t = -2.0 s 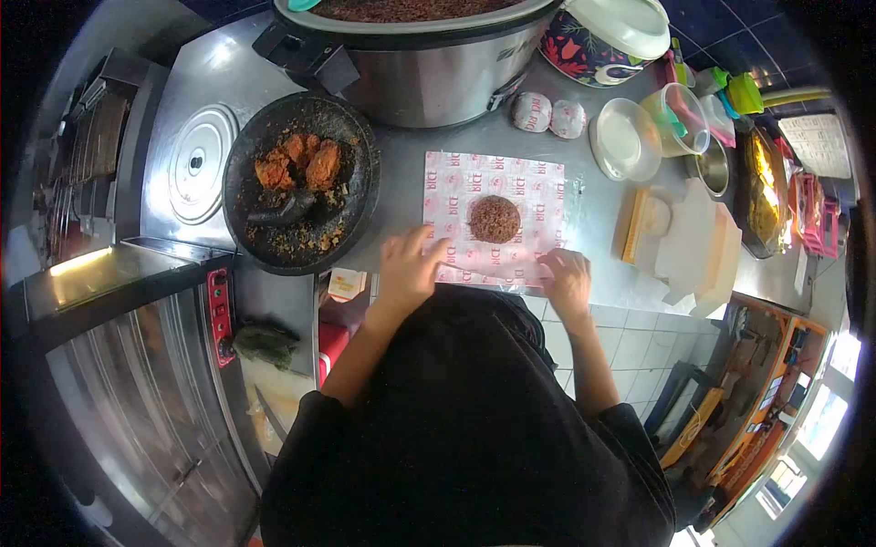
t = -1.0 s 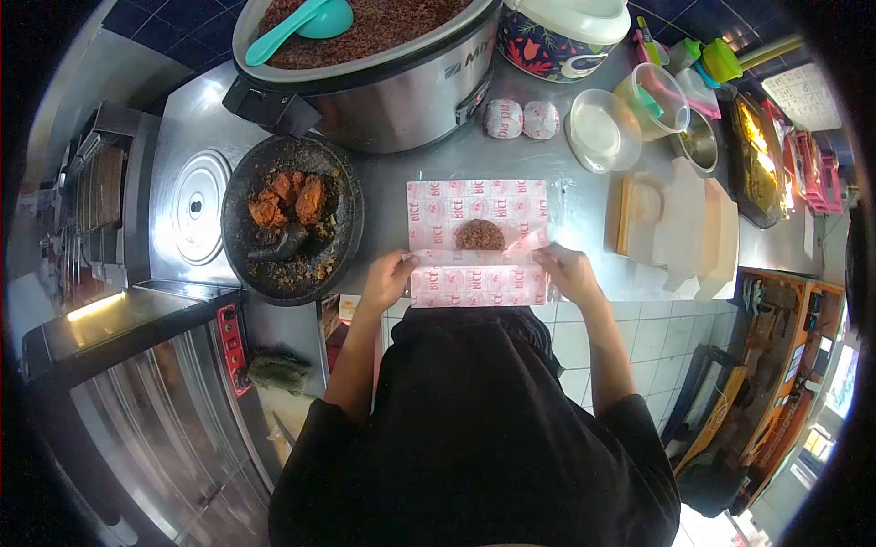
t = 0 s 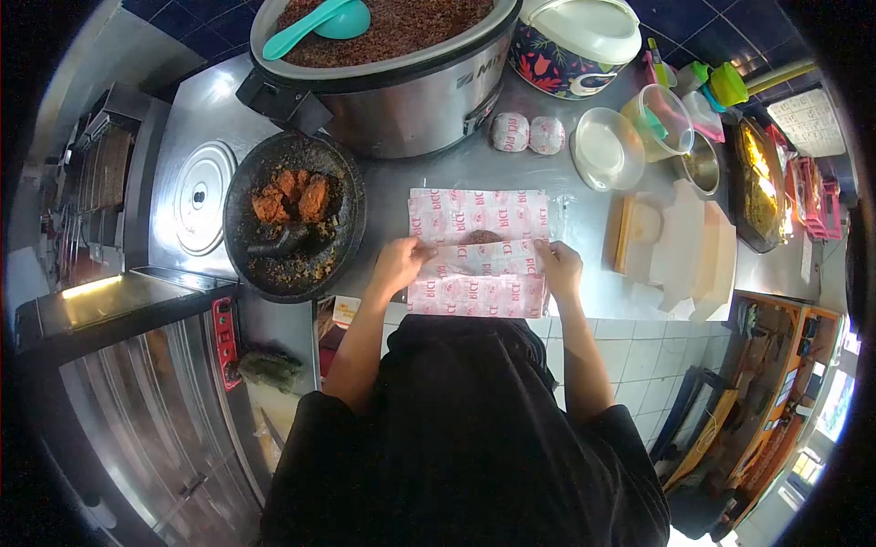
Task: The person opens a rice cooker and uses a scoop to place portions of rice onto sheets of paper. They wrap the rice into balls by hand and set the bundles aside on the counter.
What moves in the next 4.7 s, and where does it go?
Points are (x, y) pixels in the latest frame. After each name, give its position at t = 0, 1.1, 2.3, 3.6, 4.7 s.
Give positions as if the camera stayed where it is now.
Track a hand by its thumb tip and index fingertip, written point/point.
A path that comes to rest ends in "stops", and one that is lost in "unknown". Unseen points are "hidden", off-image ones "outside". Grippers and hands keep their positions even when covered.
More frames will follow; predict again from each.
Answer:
pink-printed paper wrapper with rice: (479, 242) (499, 244) (485, 245) (484, 257) (483, 252)
left hand: (437, 248)/(425, 251) (500, 242)/(491, 206) (475, 268)/(482, 252) (447, 273)/(453, 258) (452, 246)/(454, 234)
right hand: (538, 240)/(543, 251) (541, 222)/(546, 215) (485, 284)/(482, 263) (524, 269)/(521, 259) (515, 245)/(516, 231)

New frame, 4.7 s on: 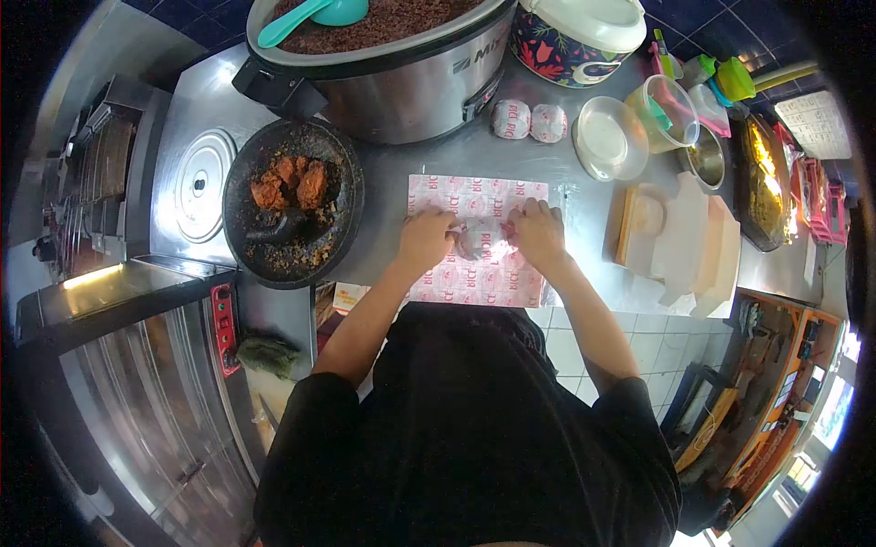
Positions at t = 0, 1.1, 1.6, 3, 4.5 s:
pink-printed paper wrapper with rice: (482, 239) (487, 233) (499, 221) (473, 218) (490, 154)
paper-wrapped rice ball: (511, 120) (511, 120) (511, 120) (511, 120) (515, 97)
left hand: (451, 232)/(452, 220) (458, 237)/(464, 230) (470, 241)/(475, 221) (488, 212)/(455, 198) (499, 137)/(489, 140)
right hand: (514, 233)/(516, 219) (510, 250)/(513, 233) (526, 220)/(506, 211) (502, 208)/(494, 200) (515, 113)/(505, 94)

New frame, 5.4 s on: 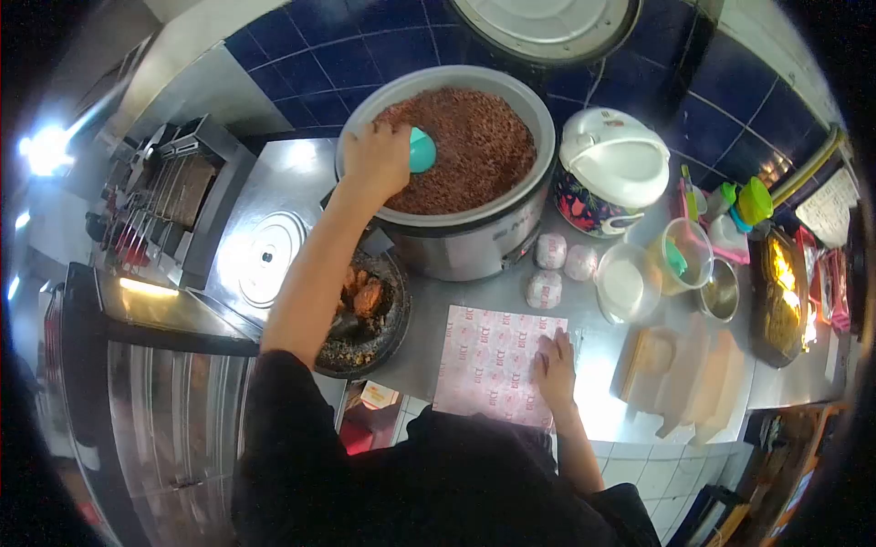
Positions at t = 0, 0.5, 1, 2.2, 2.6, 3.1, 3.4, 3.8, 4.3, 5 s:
teal rice scoop: (418, 149) (410, 105) (374, 147) (484, 190) (464, 153) (482, 184) (481, 189) (465, 157) (492, 181) (468, 174)
left hand: (402, 148)/(402, 120) (390, 94)/(398, 79) (341, 135)/(336, 128) (450, 189)/(445, 185) (424, 160)/(424, 164) (444, 184)/(439, 182) (445, 193)/(442, 189) (427, 164)/(422, 175) (452, 185)/(445, 185) (428, 172)/(422, 184)
right hand: (541, 354)/(544, 336) (532, 328)/(539, 311) (519, 323)/(525, 303) (498, 327)/(501, 307) (502, 327)/(505, 309) (520, 328)/(523, 312) (501, 325)/(505, 308) (518, 331)/(520, 314) (522, 330)/(525, 313) (512, 321)/(514, 305)

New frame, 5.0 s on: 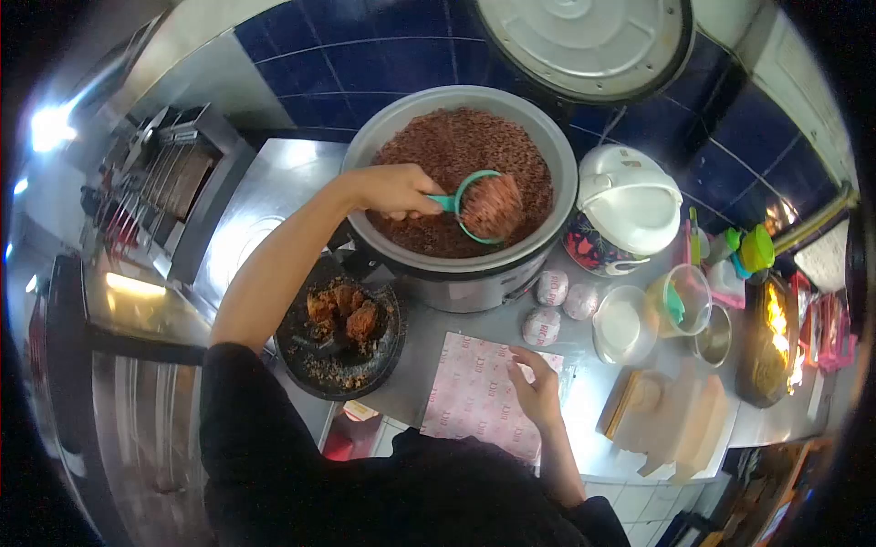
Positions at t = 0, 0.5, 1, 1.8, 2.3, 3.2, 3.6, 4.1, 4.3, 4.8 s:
teal rice scoop: (479, 206) (490, 230) (488, 226) (424, 184) (473, 383) (490, 394) (490, 396) (393, 211) hidden hidden
left hand: (439, 206)/(432, 217) (464, 233)/(458, 225) (455, 218)/(442, 221) (394, 212)/(391, 237) (452, 405)/(456, 392) (458, 422)/(481, 407) (460, 423)/(480, 408) (422, 313)/(406, 268) (391, 275)/(370, 236) (379, 411)/(384, 407)
right hand: (510, 363)/(514, 346) (525, 374)/(529, 357) (505, 370)/(508, 352) (528, 410)/(558, 398) (533, 405)/(557, 391) (505, 437)/(512, 422) (495, 451)/(500, 434) (489, 451)/(496, 439) (472, 450)/(478, 437) (428, 436)/(427, 415)

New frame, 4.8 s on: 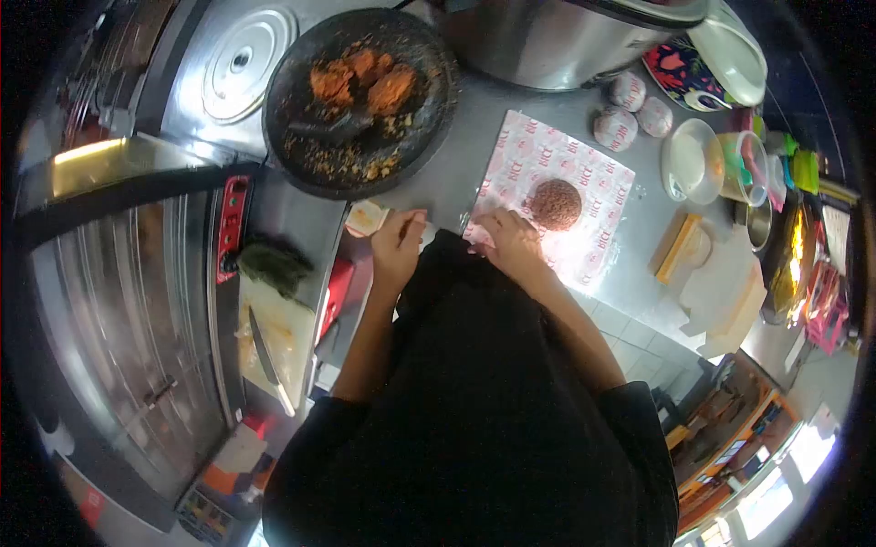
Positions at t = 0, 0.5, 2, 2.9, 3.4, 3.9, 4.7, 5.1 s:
pink-printed paper wrapper with rice: (554, 204) (554, 204) (554, 204) (555, 203) (555, 200) (559, 202) (572, 200) (556, 200)
left hand: (415, 211)/(419, 207) (421, 212)/(424, 209) (439, 220)/(440, 214) (503, 223)/(511, 216) (513, 183)/(500, 180) (580, 220)/(583, 182) (589, 204)/(599, 166) (568, 166)/(576, 164)
right hand: (474, 247)/(476, 217) (472, 243)/(468, 219) (471, 236)/(469, 227) (586, 268)/(587, 257) (607, 239)/(601, 242) (604, 233)/(595, 246) (627, 200)/(640, 177) (618, 221)/(625, 208)

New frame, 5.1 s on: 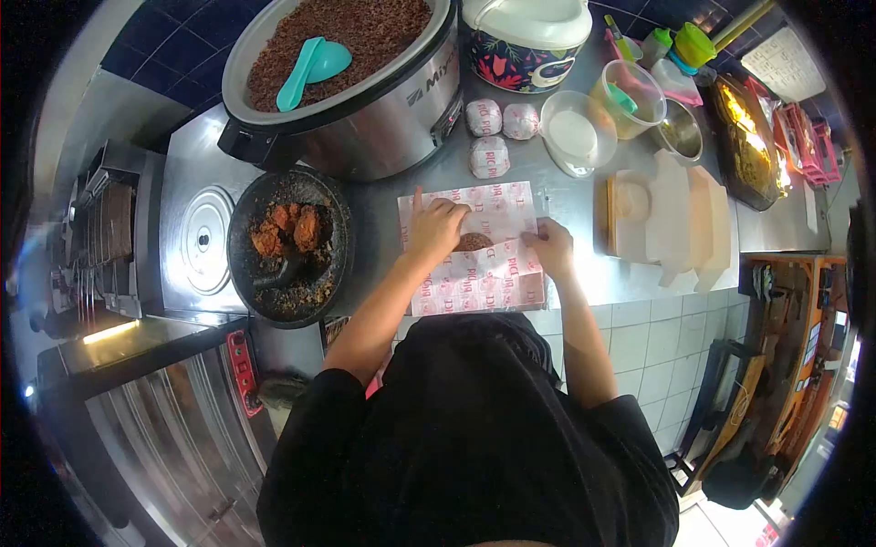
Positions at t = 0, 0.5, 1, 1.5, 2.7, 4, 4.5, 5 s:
pink-printed paper wrapper with rice: (475, 246) (474, 246) (471, 259) (474, 262) (471, 254) (477, 232) (500, 260) (494, 246)
left hand: (459, 215)/(464, 210) (459, 235)/(465, 226) (460, 271)/(467, 254) (444, 269)/(449, 255) (444, 250)/(443, 241) (452, 248)/(451, 237) (471, 275)/(482, 259) (473, 249)/(477, 238)
right hand: (528, 232)/(530, 217) (465, 291)/(463, 265) (481, 285)/(476, 265) (515, 267)/(508, 256) (503, 250)/(505, 238) (504, 236)/(491, 229) (513, 220)/(493, 239) (517, 218)/(486, 222)

